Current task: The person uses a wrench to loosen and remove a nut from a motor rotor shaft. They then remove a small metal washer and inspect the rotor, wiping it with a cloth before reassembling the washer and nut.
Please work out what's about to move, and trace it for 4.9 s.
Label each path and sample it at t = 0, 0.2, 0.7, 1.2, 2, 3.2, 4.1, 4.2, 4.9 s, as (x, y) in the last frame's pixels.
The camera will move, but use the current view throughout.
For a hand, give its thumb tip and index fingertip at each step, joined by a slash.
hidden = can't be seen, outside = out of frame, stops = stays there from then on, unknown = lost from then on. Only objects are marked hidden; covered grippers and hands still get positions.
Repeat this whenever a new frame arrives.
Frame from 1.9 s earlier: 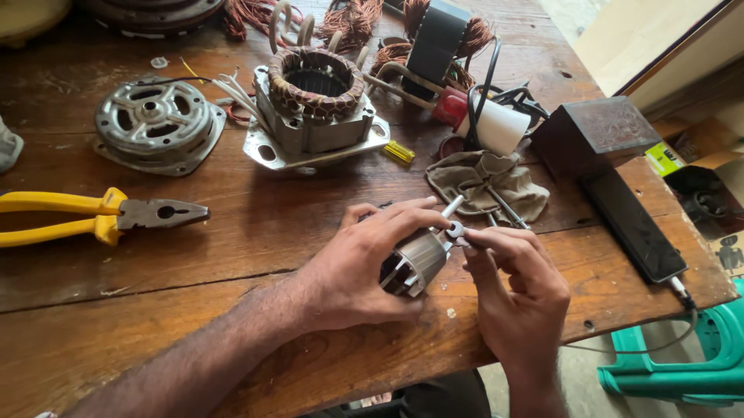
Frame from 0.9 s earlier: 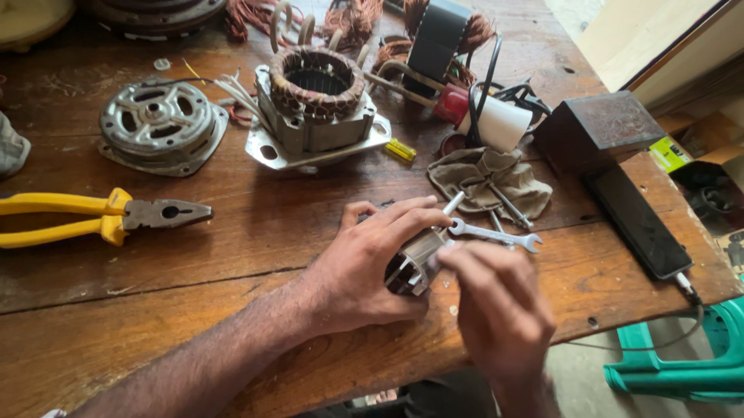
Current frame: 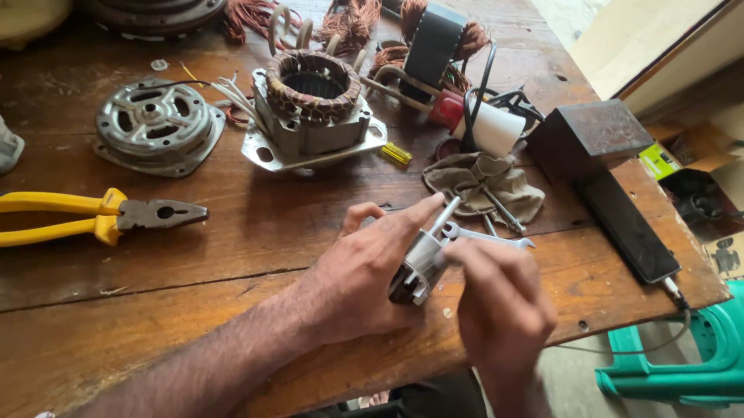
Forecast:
small dark piece of sandpaper: hidden hidden hidden hidden (462, 239) (433, 252) (436, 239) hidden hidden
left hand: (418, 318)/(436, 194) (418, 312)/(437, 194) (414, 319)/(429, 186) (411, 312)/(428, 184) (418, 308)/(430, 219) (417, 298)/(428, 209) (410, 296)/(431, 183) (417, 292)/(430, 183) (421, 299)/(441, 199)
right hand: (475, 264)/(458, 244) (468, 272)/(447, 252) (468, 272)/(452, 248) (465, 262)/(449, 244) (476, 242)/(479, 228) (443, 259)/(446, 242) (447, 249)/(448, 233) (428, 272)/(423, 254) (421, 289)/(424, 257)

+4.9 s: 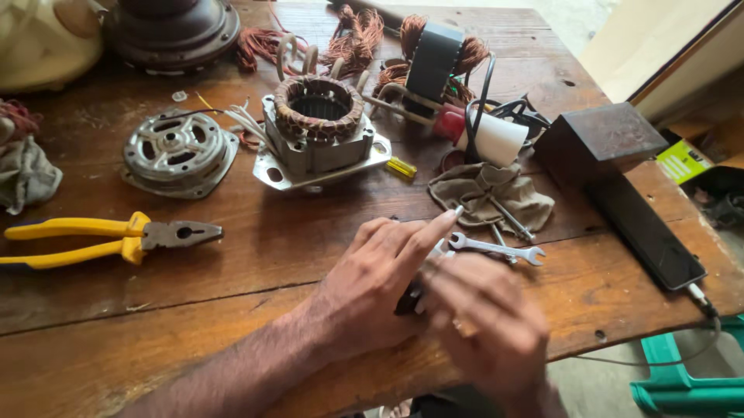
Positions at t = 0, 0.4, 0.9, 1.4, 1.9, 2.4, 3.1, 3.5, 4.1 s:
small dark piece of sandpaper: hidden hidden (462, 251) (463, 252) (479, 253) (469, 253) hidden hidden hidden
left hand: (433, 309)/(447, 210) (431, 323)/(449, 212) (436, 305)/(444, 233) (424, 301)/(439, 221) (422, 299)/(418, 231) (423, 298)/(419, 228) (432, 307)/(439, 236) (421, 307)/(437, 233) (427, 312)/(442, 235)
right hand: (431, 299)/(433, 268) (454, 272)/(450, 255) (475, 255)/(475, 240) (475, 257)/(475, 242) (487, 254)/(488, 239) (481, 258)/(479, 242) (474, 284)/(456, 261) (442, 303)/(436, 275) (443, 291)/(441, 263)

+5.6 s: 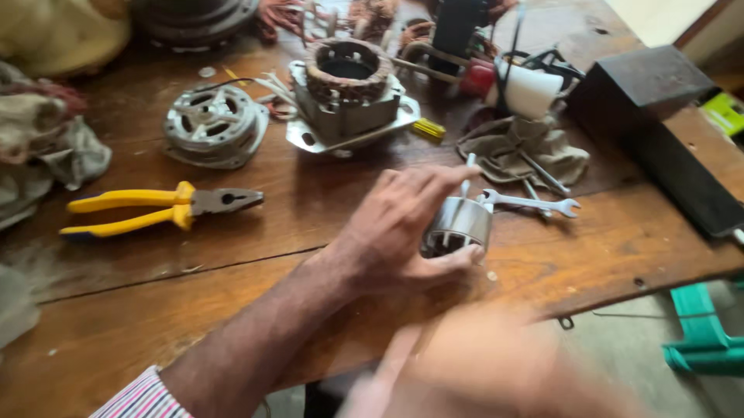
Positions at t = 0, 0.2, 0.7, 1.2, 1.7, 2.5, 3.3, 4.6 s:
silver motor rotor with shaft: (459, 224) (461, 225) (459, 233) (460, 236) (465, 236) (465, 236) (463, 234) (402, 174)
small dark piece of sandpaper: hidden (515, 193) (504, 207) (494, 220) (497, 216) (495, 214) (499, 213) (501, 223)
left hand: (472, 256)/(471, 171) (478, 268)/(460, 185) (477, 272)/(461, 192) (479, 273)/(465, 189) (488, 275)/(469, 193) (488, 276)/(468, 192) (476, 264)/(466, 189) (399, 165)/(384, 156)

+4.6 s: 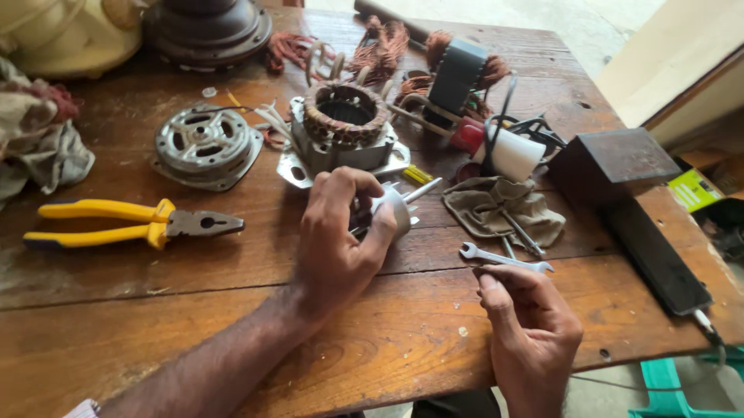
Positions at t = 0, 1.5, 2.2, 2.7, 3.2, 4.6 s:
silver motor rotor with shaft: (387, 214) (496, 347) (470, 302) (447, 241) (427, 205) (495, 307)
small dark piece of sandpaper: (479, 273) (585, 281) (588, 283) (578, 279) (577, 279) (571, 281)
left hand: (385, 205)/(372, 194) (447, 344)/(451, 266) (433, 291)/(449, 244) (412, 249)/(428, 223) (401, 235)/(405, 198) (450, 340)/(470, 309)
right hand: (487, 280)/(490, 264) (586, 289)/(637, 280) (590, 291)/(642, 282) (579, 285)/(625, 273) (579, 285)/(619, 274) (574, 287)/(605, 277)

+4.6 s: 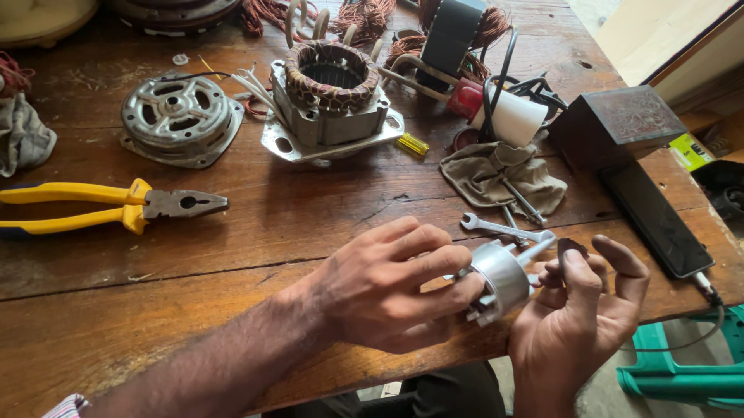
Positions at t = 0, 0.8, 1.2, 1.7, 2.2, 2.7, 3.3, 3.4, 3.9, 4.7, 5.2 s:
silver motor rotor with shaft: (496, 280) (470, 260) (458, 237) (428, 210) (419, 199) (444, 232) (464, 282) (463, 284) (449, 265) stops
small dark piece of sandpaper: (571, 250) (566, 245) (540, 233) (496, 244) (500, 243) (491, 237) (495, 259) (499, 263) (512, 246) (471, 259) (475, 258)
left hand: (451, 314)/(471, 283) (426, 251)/(438, 230) (448, 272)/(458, 205) (441, 256)/(432, 169) (428, 242)/(419, 162) (451, 275)/(437, 161) (447, 343)/(459, 229) (448, 344)/(462, 233) (437, 320)/(459, 222) (432, 317)/(454, 220) (466, 329)/(446, 225)
right hand: (575, 256)/(606, 245) (566, 254)/(591, 249) (542, 243)/(559, 223) (502, 252)/(501, 232) (506, 250)/(506, 232) (495, 251)/(500, 230) (497, 266)/(507, 250) (500, 271)/(512, 255) (513, 258)/(526, 245) (474, 274)/(475, 258) (487, 279)/(487, 253)

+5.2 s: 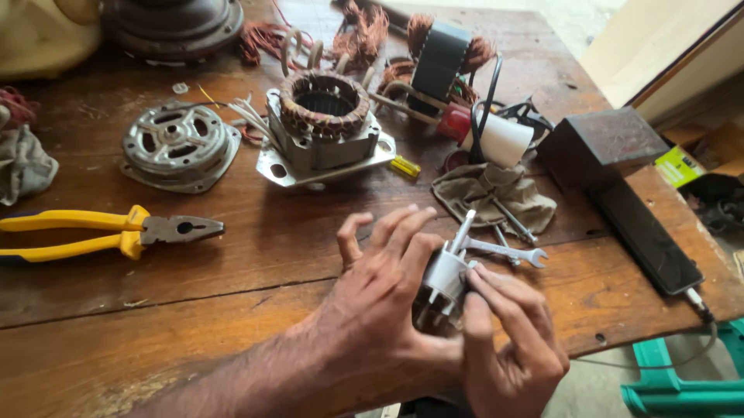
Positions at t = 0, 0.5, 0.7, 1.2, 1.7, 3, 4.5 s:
silver motor rotor with shaft: (443, 284) (436, 285) (431, 286) (431, 295) (428, 276) (431, 274) (444, 286)
small dark piece of sandpaper: (470, 276) (467, 282) hidden hidden hidden (449, 258) (459, 267)
left hand: (462, 348)/(440, 244) (444, 338)/(433, 235) (439, 339)/(436, 246) (433, 340)/(433, 251) (439, 324)/(423, 244) (441, 320)/(427, 245) (445, 324)/(434, 245)
right hand: (481, 297)/(481, 271) (477, 296)/(471, 268) (458, 308)/(458, 275) (449, 311)/(449, 269) (450, 298)/(448, 263) (454, 283)/(450, 249) (500, 279)/(455, 251)

